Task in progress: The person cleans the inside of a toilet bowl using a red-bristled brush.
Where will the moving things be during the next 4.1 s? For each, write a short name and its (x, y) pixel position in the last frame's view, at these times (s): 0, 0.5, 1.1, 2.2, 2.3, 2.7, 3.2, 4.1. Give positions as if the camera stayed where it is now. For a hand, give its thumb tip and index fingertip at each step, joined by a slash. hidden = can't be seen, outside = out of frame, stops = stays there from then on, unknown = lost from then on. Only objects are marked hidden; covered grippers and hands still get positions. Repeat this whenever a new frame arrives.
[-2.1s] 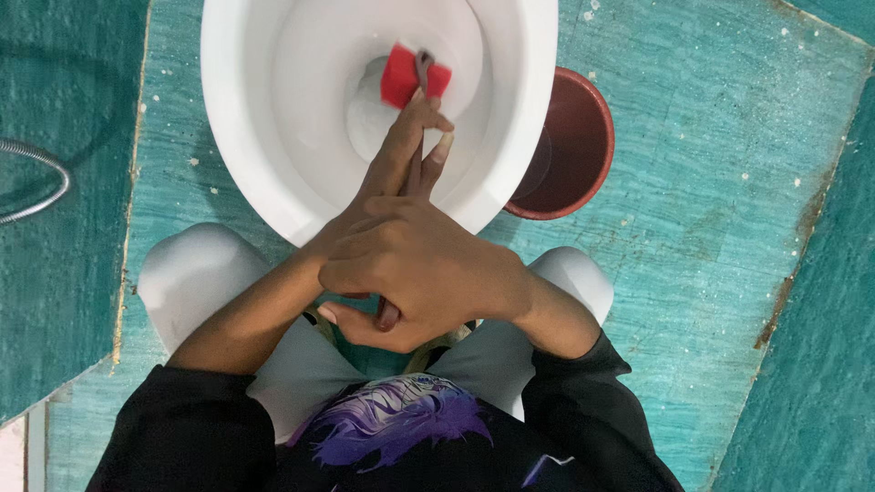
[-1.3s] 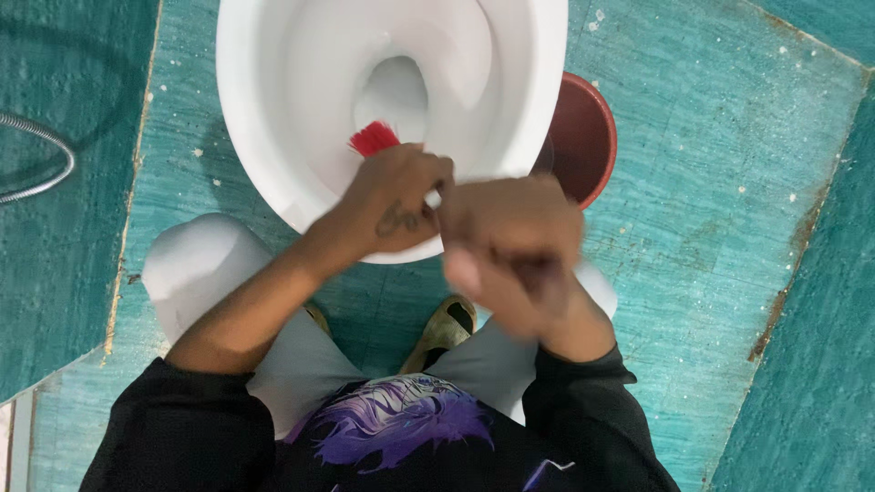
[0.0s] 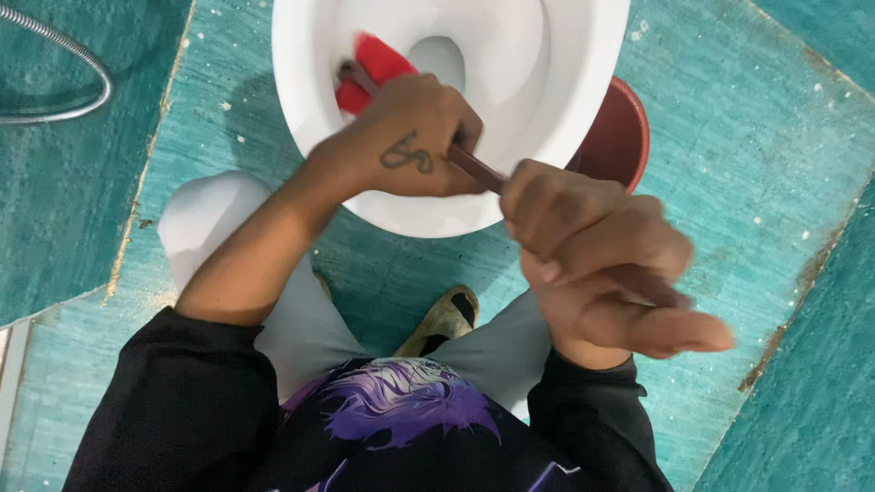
red-bristled toilet brush with brown handle: (461, 157) (488, 223) (493, 157) (485, 155) (484, 153) (476, 133) (488, 153) (475, 165)
left hand: (496, 193)/(445, 162) (515, 237)/(488, 228) (526, 173)/(496, 146) (504, 173)/(483, 146) (504, 171)/(483, 147) (489, 149)/(472, 127) (501, 170)/(493, 158) (512, 186)/(512, 171)
right hand: (736, 352)/(562, 283) (533, 445)/(507, 356) (826, 293)/(670, 218) (687, 228)/(584, 211) (746, 181)/(615, 190) (667, 191)/(579, 179) (557, 234)/(520, 215) (665, 312)/(538, 191)

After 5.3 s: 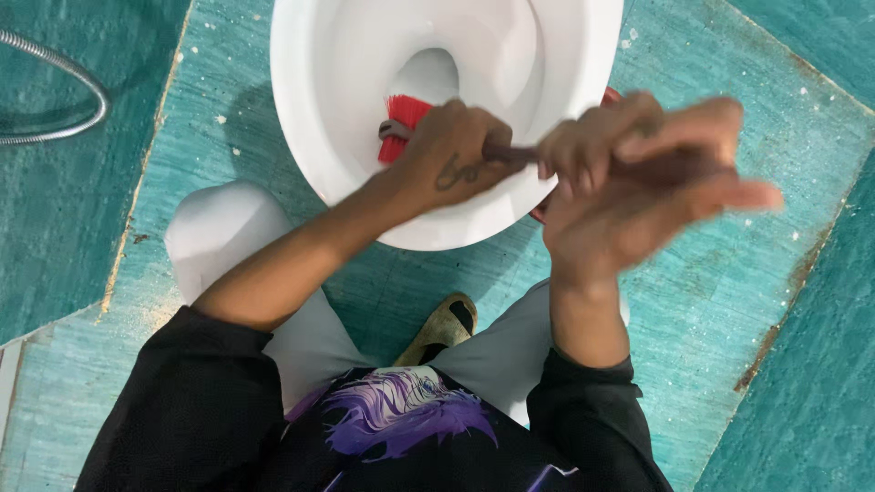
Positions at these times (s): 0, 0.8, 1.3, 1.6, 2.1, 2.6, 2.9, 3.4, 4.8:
red-bristled toilet brush with brown handle: (498, 153) (476, 180) (478, 198) (480, 202) (513, 136) (494, 126) (496, 96) (507, 110) (491, 189)
left hand: (531, 170)/(492, 163) (522, 198)/(514, 184) (533, 223)/(506, 210) (513, 202)/(472, 207) (540, 202)/(531, 95) (528, 177)/(508, 90) (519, 169)/(493, 90) (520, 205)/(507, 73) (525, 251)/(535, 220)
right hand: (773, 205)/(634, 146) (381, 411)/(414, 329) (389, 459)/(400, 353) (703, 405)/(550, 293) (868, 260)/(779, 210) (774, 247)/(649, 206) (753, 242)/(653, 197) (573, 279)/(541, 221) (483, 448)/(471, 342)

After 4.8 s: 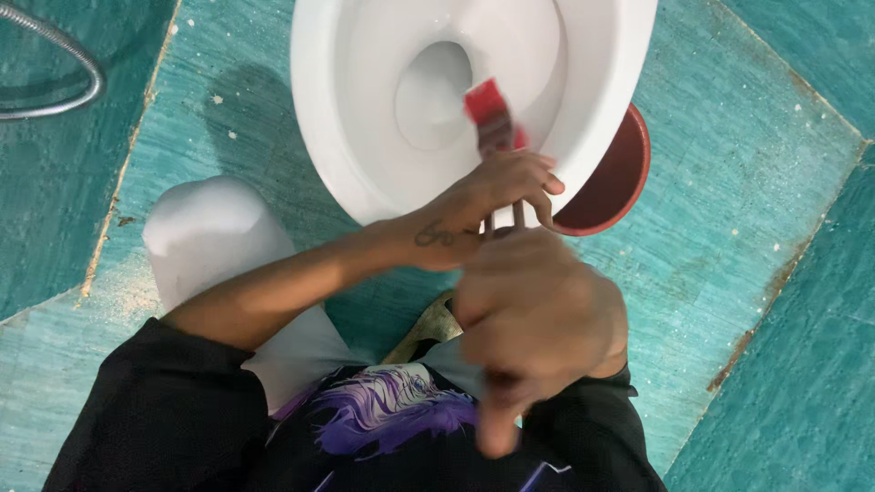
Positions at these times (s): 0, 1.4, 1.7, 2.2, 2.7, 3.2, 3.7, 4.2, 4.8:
red-bristled toilet brush with brown handle: (503, 191) (505, 191) (461, 225) (484, 230) (482, 200) (469, 189) (459, 184) (507, 207) (508, 141)
left hand: (532, 254)/(543, 223) (545, 242)/(513, 235) (472, 247)/(453, 241) (486, 263)/(491, 253) (513, 237)/(473, 231) (496, 222)/(467, 224) (439, 234)/(467, 231) (542, 250)/(516, 242) (524, 238)/(539, 122)
right hand: (492, 454)/(481, 345) (376, 453)/(405, 372) outside/(452, 381) (513, 419)/(499, 364) (397, 444)/(423, 354) (404, 396)/(420, 321) (450, 433)/(478, 357) (454, 415)/(490, 378) (722, 275)/(666, 264)

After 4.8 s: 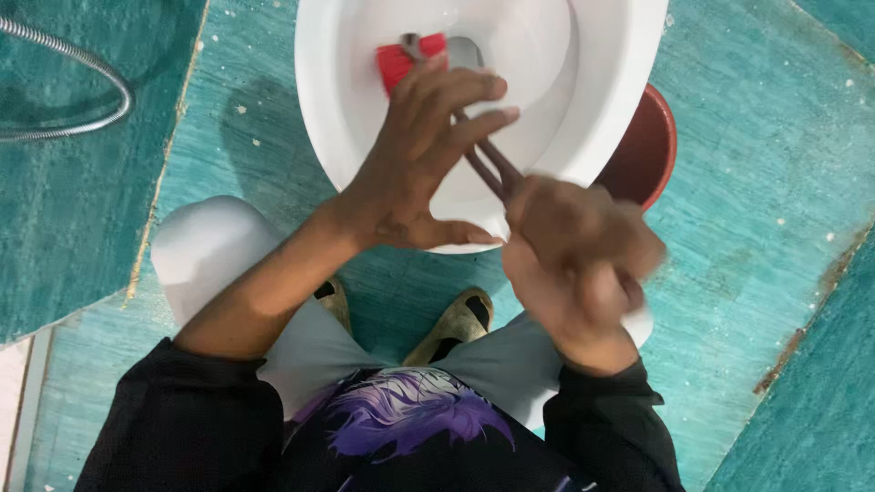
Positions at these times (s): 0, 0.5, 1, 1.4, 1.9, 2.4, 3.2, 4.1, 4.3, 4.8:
red-bristled toilet brush with brown handle: (472, 141) (486, 117) (546, 69) (510, 131) (540, 185) (519, 117) (473, 118) (487, 109) (477, 95) (426, 147)
left hand: (500, 240)/(507, 117) (475, 137)/(476, 70) (358, 66)/(373, 26) (293, 27)/(320, 0) (281, 2)/outside (291, 8)/outside (270, 19)/(321, 13) (493, 103)/(507, 43) (496, 97)/(518, 75) (432, 112)/(444, 126)
right hand: (696, 280)/(643, 266) (695, 343)/(633, 292) (713, 255)/(649, 214) (854, 328)/(710, 280) (664, 257)/(639, 235) (786, 227)/(672, 216) (671, 331)/(604, 286) (460, 298)/(488, 265) (416, 282)/(459, 262) (463, 356)/(483, 327)

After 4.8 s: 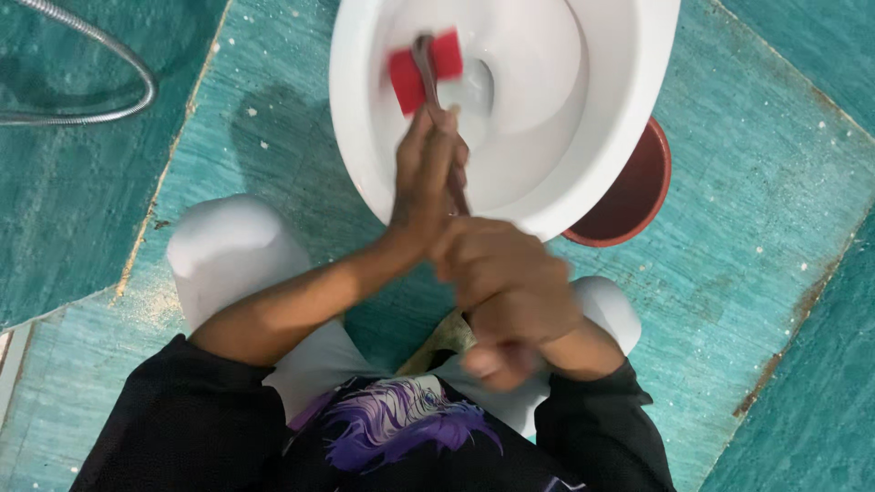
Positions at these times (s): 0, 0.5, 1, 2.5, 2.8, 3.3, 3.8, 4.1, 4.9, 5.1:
red-bristled toilet brush with brown handle: (444, 150) (494, 121) (539, 129) (548, 214) (511, 193) (503, 183) (507, 168) (506, 145) (487, 215) (488, 208)
left hand: (449, 119)/(458, 135) (512, 99)/(504, 116) (555, 109)/(548, 134) (465, 89)/(470, 106) (501, 153)/(515, 141) (491, 213)/(537, 160) (517, 227)/(543, 163) (510, 179)/(526, 158) (495, 289)/(476, 230) (467, 247)/(472, 219)
right hand: (469, 352)/(487, 328) (554, 321)/(558, 297) (426, 315)/(481, 294) (538, 348)/(552, 311) (445, 404)/(463, 339) (427, 393)/(453, 305) (404, 396)/(435, 308) (391, 357)/(430, 283) (445, 404)/(445, 375) (458, 395)/(469, 374)

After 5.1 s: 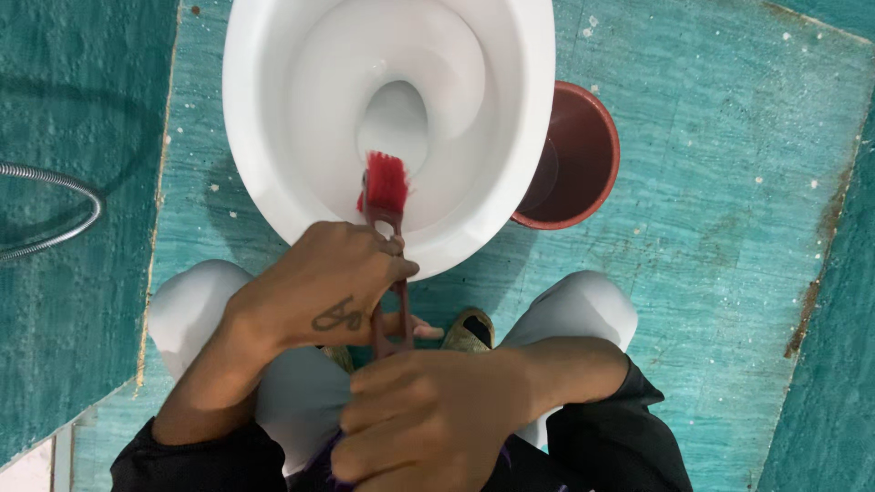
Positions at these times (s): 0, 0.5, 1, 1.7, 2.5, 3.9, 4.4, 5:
red-bristled toilet brush with brown handle: (388, 280) (399, 259) (406, 246) (360, 205) (377, 180) (406, 245) (390, 191) (403, 225)
left hand: (392, 316)/(392, 283) (429, 308)/(407, 258) (439, 292)/(422, 243) (379, 240)/(373, 207) (403, 210)/(400, 217) (440, 281)/(435, 283) (420, 217)/(414, 219) (435, 237)/(433, 247)
right hand: outside/(390, 474) (375, 460)/(389, 434) (367, 426)/(394, 415) (348, 305)/(352, 253) (382, 278)/(395, 237) (438, 360)/(444, 284) (416, 284)/(414, 185) (449, 313)/(438, 243)

